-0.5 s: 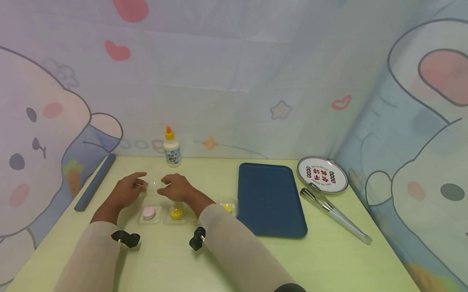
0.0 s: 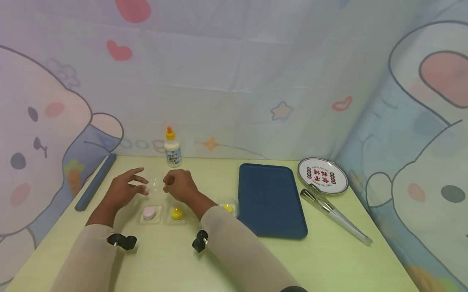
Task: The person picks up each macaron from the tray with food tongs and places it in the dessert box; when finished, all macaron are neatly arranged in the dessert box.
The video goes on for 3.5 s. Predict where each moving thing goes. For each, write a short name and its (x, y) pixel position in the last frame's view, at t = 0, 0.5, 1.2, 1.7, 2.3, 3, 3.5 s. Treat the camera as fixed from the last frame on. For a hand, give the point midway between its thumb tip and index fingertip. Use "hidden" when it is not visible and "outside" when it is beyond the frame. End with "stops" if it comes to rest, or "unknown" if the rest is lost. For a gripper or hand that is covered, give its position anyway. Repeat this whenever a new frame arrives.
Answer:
clear plastic dessert box lid: (155, 185) (154, 186) (150, 197) (149, 206) (150, 210) stops
left hand: (150, 175) (150, 177) (149, 191) (149, 200) (149, 205) stops
right hand: (168, 184) (166, 181) (161, 195) (158, 203) (158, 207) stops

